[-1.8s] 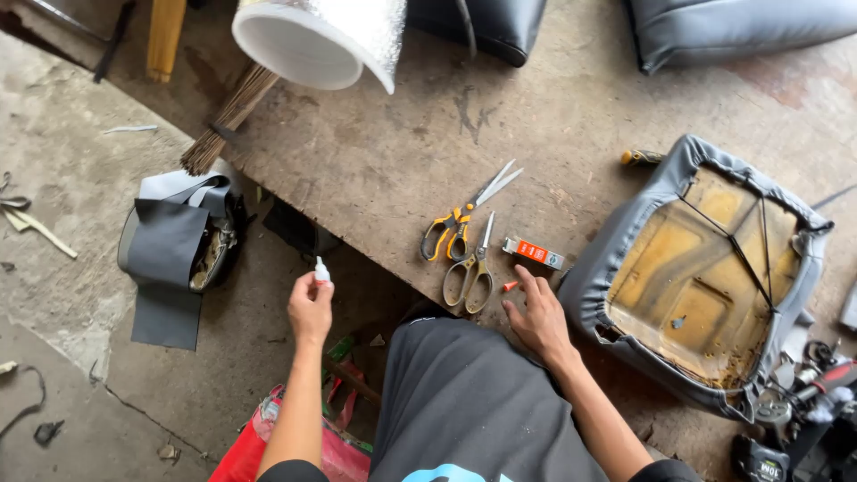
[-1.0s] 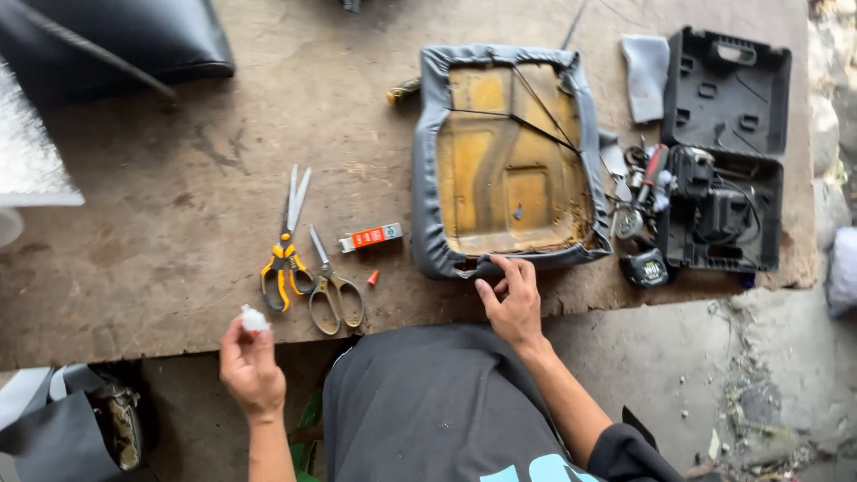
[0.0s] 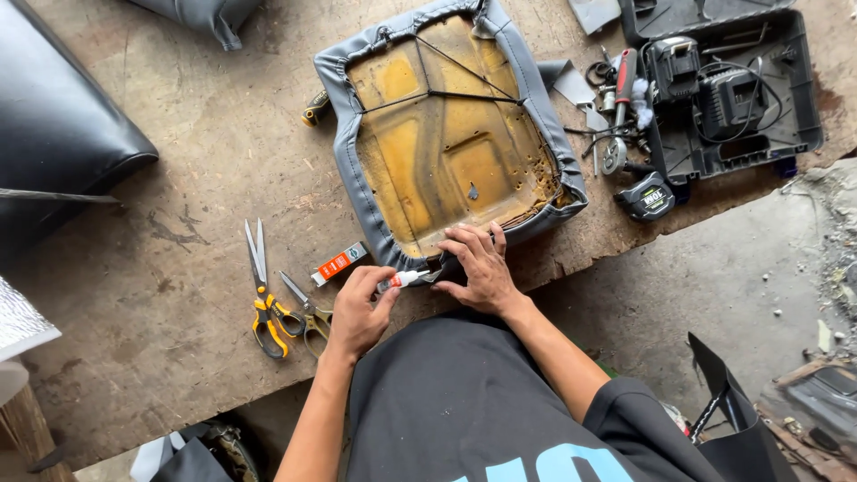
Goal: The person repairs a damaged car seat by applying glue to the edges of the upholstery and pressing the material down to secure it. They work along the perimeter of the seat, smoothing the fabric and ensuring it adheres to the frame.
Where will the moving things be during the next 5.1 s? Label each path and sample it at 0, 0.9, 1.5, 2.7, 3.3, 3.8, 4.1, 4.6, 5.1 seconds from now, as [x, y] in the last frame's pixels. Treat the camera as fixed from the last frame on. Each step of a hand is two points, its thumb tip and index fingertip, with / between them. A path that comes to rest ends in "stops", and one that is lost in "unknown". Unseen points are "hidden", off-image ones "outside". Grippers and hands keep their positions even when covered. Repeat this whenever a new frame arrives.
small white glue bottle: [400, 280] [412, 273] [408, 273] [427, 261] [433, 262] [437, 262] [435, 264] [427, 266] [420, 271]
left hand: [396, 287]/[395, 270] [410, 283]/[411, 267] [402, 282]/[407, 267] [411, 273]/[421, 269] [410, 276]/[425, 267] [413, 268]/[427, 263] [420, 268]/[429, 261] [418, 272]/[426, 262] [411, 277]/[419, 264]

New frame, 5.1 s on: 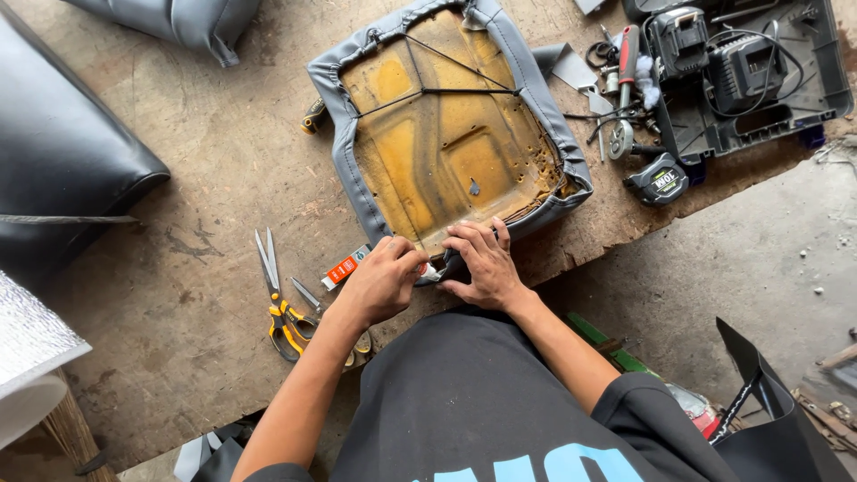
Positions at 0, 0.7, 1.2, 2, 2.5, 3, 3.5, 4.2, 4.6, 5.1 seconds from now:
small white glue bottle: [424, 270] [368, 265] [290, 274] [308, 261] stops
left hand: [417, 276]/[424, 263] [364, 273]/[372, 253] [300, 271]/[303, 269] [319, 266]/[301, 253] [408, 297]/[409, 291] [424, 282]/[428, 282] [426, 275]/[426, 278] [423, 268]/[417, 271] [417, 278]/[366, 256] [418, 272]/[375, 252]
right hand: [443, 286]/[444, 244] [444, 287]/[443, 244] [448, 286]/[445, 244] [440, 284]/[442, 274] [436, 283]/[440, 277] [436, 282]/[443, 275] [431, 276]/[441, 271] [428, 278]/[432, 218] [428, 279]/[439, 217] [426, 279]/[440, 217]

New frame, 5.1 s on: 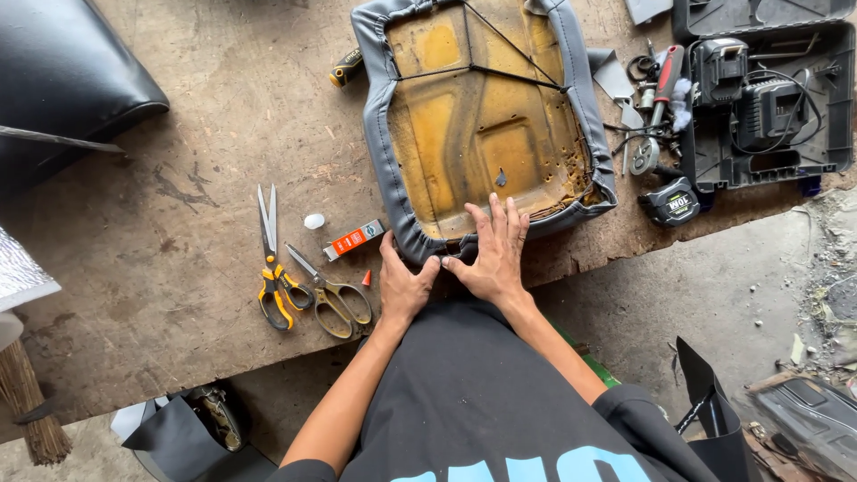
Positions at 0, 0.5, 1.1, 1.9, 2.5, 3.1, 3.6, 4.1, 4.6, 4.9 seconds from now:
left hand: [437, 258]/[391, 231] [435, 258]/[389, 230] [434, 257]/[388, 231] [441, 267]/[440, 265] [436, 275]/[441, 265] stops
right hand: [442, 266]/[467, 206] [442, 264]/[464, 214] [443, 262]/[462, 220] [444, 260]/[463, 225] [454, 269]/[467, 232] [454, 264]/[467, 232] [473, 275]/[457, 267] [473, 263]/[457, 259] [471, 263]/[459, 257] [475, 266]/[454, 264]

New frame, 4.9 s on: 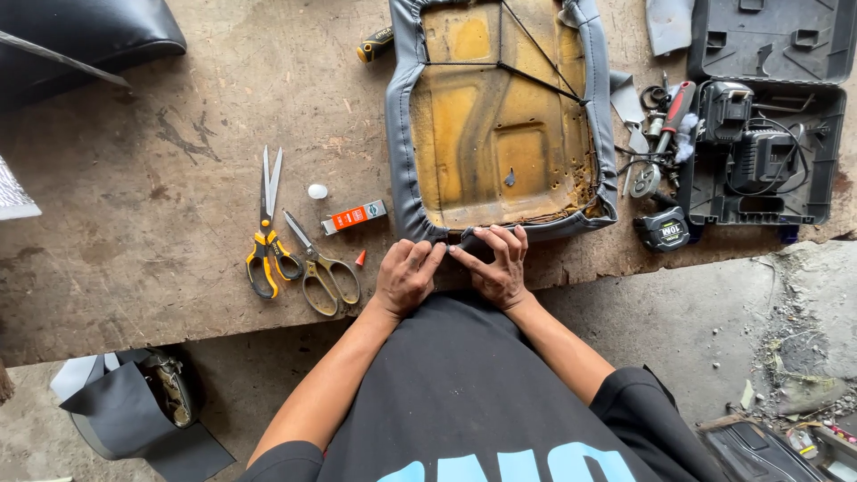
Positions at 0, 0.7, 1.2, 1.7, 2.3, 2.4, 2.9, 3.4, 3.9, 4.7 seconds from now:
left hand: [426, 258]/[442, 245] [429, 256]/[442, 243] [428, 257]/[447, 246] [427, 256]/[450, 246] [428, 256]/[446, 248] [428, 256]/[447, 248] [428, 255]/[444, 247] [440, 254]/[444, 247] stops

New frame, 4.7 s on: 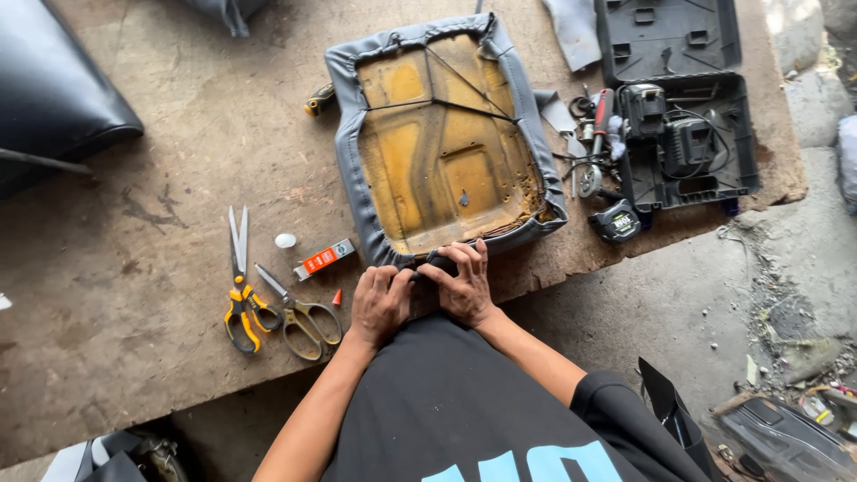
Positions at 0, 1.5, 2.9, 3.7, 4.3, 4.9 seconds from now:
small white glue bottle: [285, 241] [285, 248] [323, 256] [378, 269] [376, 274] [375, 278]
left hand: [410, 279]/[409, 272] [301, 257]/[270, 239] [337, 257]/[323, 245] [384, 278]/[374, 264] [384, 282]/[373, 269] [384, 286]/[373, 273]

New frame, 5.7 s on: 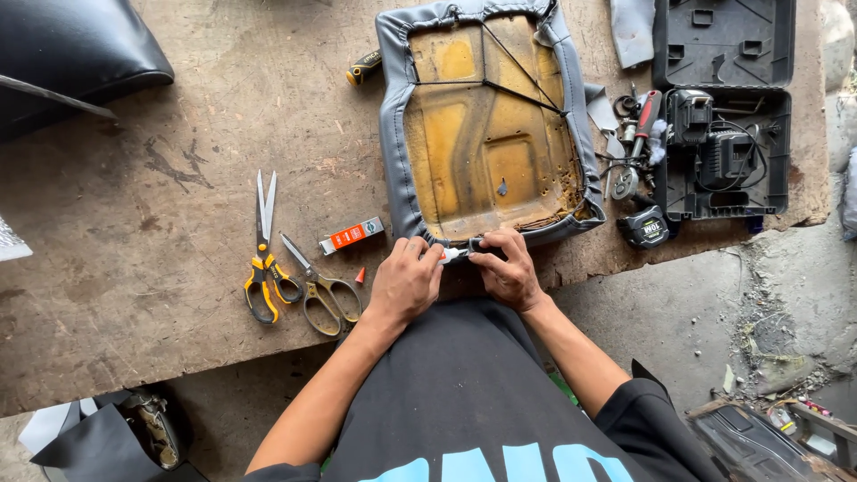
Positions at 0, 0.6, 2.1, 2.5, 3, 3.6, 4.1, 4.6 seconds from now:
small white glue bottle: [449, 254] [451, 253] [434, 249] [410, 246] [405, 243] [357, 264] [343, 301] [343, 294]
left hand: [440, 266]/[439, 250] [440, 260]/[442, 250] [424, 260]/[425, 242] [406, 257]/[403, 241] [402, 253]/[397, 233] [370, 270]/[351, 255] [360, 307]/[341, 298] [360, 301]/[343, 293]
right hand: [476, 255]/[471, 259] [473, 253]/[474, 254] [466, 247]/[468, 231] [465, 250]/[473, 228] [461, 251]/[469, 228] [462, 252]/[467, 212] stops

